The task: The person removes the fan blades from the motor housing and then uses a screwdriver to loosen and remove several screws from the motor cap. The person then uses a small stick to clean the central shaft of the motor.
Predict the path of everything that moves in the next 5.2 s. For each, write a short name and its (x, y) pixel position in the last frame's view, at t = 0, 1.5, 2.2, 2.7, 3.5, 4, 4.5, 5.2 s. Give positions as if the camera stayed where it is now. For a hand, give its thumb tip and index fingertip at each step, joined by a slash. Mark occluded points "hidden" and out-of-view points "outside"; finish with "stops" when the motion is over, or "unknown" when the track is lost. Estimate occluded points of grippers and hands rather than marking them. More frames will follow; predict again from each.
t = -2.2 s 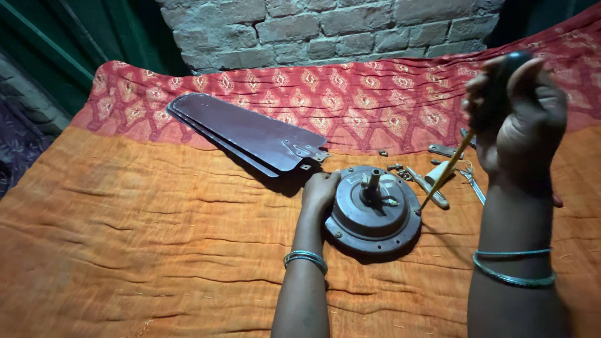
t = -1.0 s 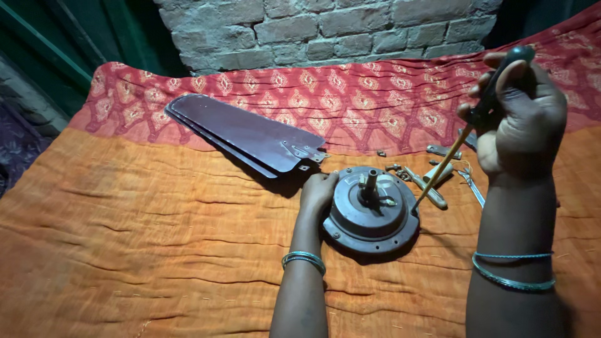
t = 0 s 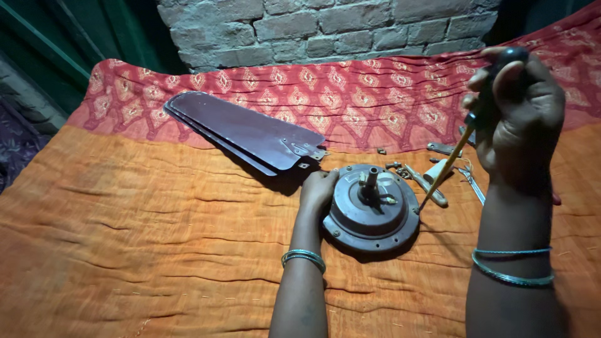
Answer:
green-handled screwdriver with yellow shaft: (468, 132) (470, 130) (544, 132) (537, 199) (512, 192) stops
small metal screw: (417, 211) (417, 211) (417, 211) (417, 211) (409, 210) (422, 161) (407, 170) hidden
left hand: (336, 170)/(334, 185) (337, 170)/(335, 184) (332, 150)/(324, 155) (343, 161)/(335, 167) (335, 166)/(330, 170) stops
right hand: (511, 69)/(492, 69) (481, 75)/(509, 40) (549, 95)/(544, 65) (446, 153)/(448, 129) (412, 213)/(419, 204) (424, 162)/(423, 159) (414, 173)/(411, 161) (398, 180)/(398, 170)

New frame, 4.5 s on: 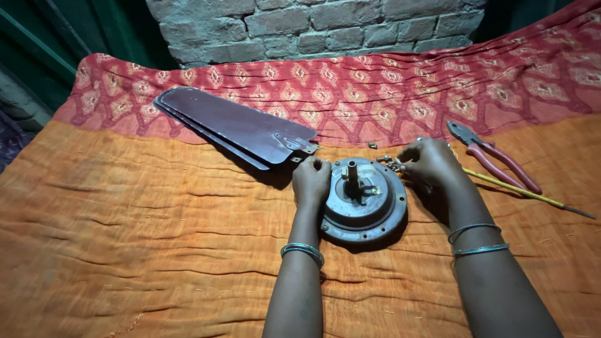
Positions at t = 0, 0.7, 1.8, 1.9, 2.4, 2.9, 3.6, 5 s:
green-handled screwdriver with yellow shaft: (493, 181) (493, 181) (493, 181) (493, 181) (493, 181) (493, 181) (483, 176) (474, 128)
left hand: (327, 161)/(322, 164) (325, 162)/(321, 166) (336, 178)/(312, 175) (341, 178)/(320, 179) (337, 181)/(319, 178) (340, 195)/(329, 195) (336, 169)/(323, 175) (335, 162)/(325, 172)
right hand: (405, 168)/(402, 155) (389, 174)/(389, 164) (400, 188)/(401, 188) (399, 186)/(399, 182) (402, 195)/(405, 191) (395, 181)/(394, 179) (461, 172)/(458, 159) (529, 63)/(501, 71)

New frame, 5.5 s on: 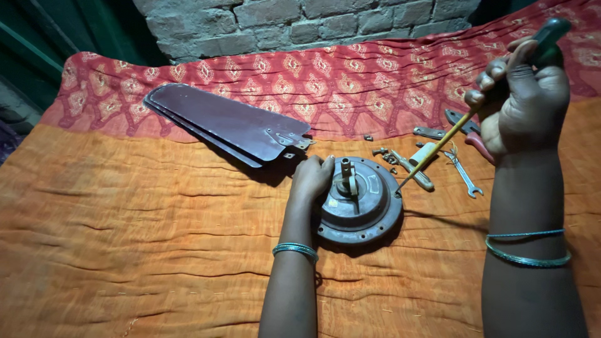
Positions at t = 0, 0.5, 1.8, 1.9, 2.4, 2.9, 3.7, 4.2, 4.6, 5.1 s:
green-handled screwdriver with yellow shaft: (473, 111) (473, 112) (453, 126) (452, 128) (431, 133) (456, 134) (464, 141) (462, 135) (465, 132) (455, 130)
left hand: (331, 156)/(322, 166) (332, 157)/(321, 167) (339, 158)/(325, 168) (340, 157)/(326, 167) (347, 152)/(333, 154) (361, 136)/(353, 130) (428, 194)/(424, 183) (426, 188)/(424, 184) (413, 195)/(422, 189) (427, 193)/(418, 181)
right hand: (526, 50)/(513, 62) (525, 49)/(514, 58) (472, 70)/(479, 73) (471, 71)/(483, 70) (429, 88)/(430, 77) (478, 85)/(480, 76) (536, 41)/(494, 69) (535, 41)/(491, 60) (551, 43)/(493, 68) (532, 47)/(479, 56)

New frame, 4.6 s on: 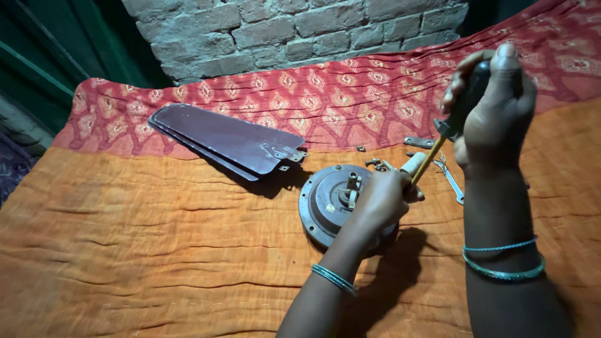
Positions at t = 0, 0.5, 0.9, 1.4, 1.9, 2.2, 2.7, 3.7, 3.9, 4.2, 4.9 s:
green-handled screwdriver with yellow shaft: (442, 139) (434, 136) (432, 147) (419, 136) (425, 145) (419, 136) (428, 148) (402, 144) (401, 139) (411, 151) (441, 159)
left hand: (405, 200)/(414, 194) (418, 198)/(410, 187) (413, 198)/(415, 193) (414, 192)/(406, 184) (418, 190)/(419, 187) (418, 190)/(414, 185) (342, 132)/(344, 137) (403, 178)/(402, 171) (405, 177)/(401, 171) (408, 189)/(395, 179) (335, 162)/(325, 168)
right hand: (516, 55)/(468, 78) (500, 59)/(455, 67) (500, 60)/(452, 97) (461, 65)/(424, 73) (489, 66)/(440, 96) (465, 69)/(425, 81) (496, 68)/(447, 99) (440, 77)/(400, 104) (429, 75)/(406, 78) (448, 70)/(415, 87) (542, 85)/(488, 131)

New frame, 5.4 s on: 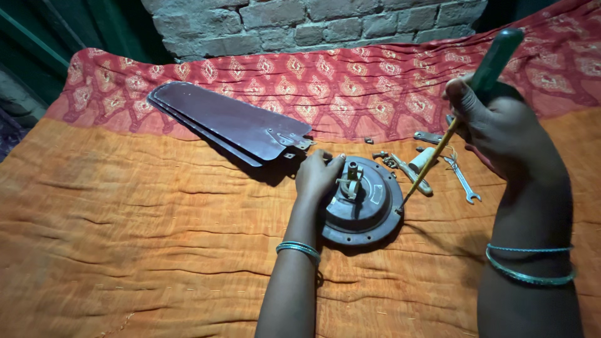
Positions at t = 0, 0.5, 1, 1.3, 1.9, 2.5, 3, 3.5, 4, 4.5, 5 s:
green-handled screwdriver with yellow shaft: (453, 129) (479, 136) (473, 133) (472, 141) (480, 131) (477, 155) (494, 168) (486, 165) stops
small metal screw: (399, 209) (399, 209) (399, 209) (399, 209) (399, 209) (399, 209) (399, 209) (394, 208) (395, 206) (395, 207) (400, 191)
right hand: (452, 83)/(455, 117) (483, 116)/(490, 90) (488, 119)/(491, 98) (489, 135)/(493, 94) (525, 120)/(522, 86) (421, 141)/(413, 115) (431, 159)/(438, 151) (396, 210)/(402, 196) (397, 208)/(403, 196) (394, 207)/(397, 197) (404, 194)/(402, 189)

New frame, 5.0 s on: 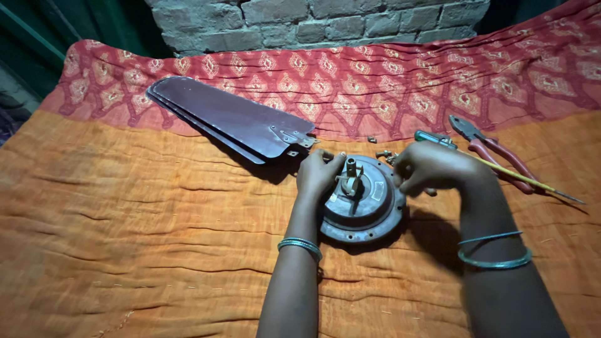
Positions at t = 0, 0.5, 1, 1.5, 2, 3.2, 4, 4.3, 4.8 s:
small metal screw: (402, 191) (398, 151) hidden hidden hidden hidden hidden hidden hidden
left hand: (344, 155)/(329, 160) (344, 156)/(329, 160) (345, 156)/(330, 160) (314, 161)/(315, 175) (314, 191)/(304, 196) (334, 188)/(327, 172) (336, 181)/(316, 154) (344, 177)/(328, 171) (345, 176)/(329, 171)
right hand: (405, 193)/(403, 188) (404, 155)/(402, 145) (390, 160)/(388, 151) (424, 134)/(422, 128) (398, 155)/(398, 147) (402, 184)/(401, 185) (409, 182)/(411, 184) (467, 145)/(468, 133) (451, 159)/(452, 141)

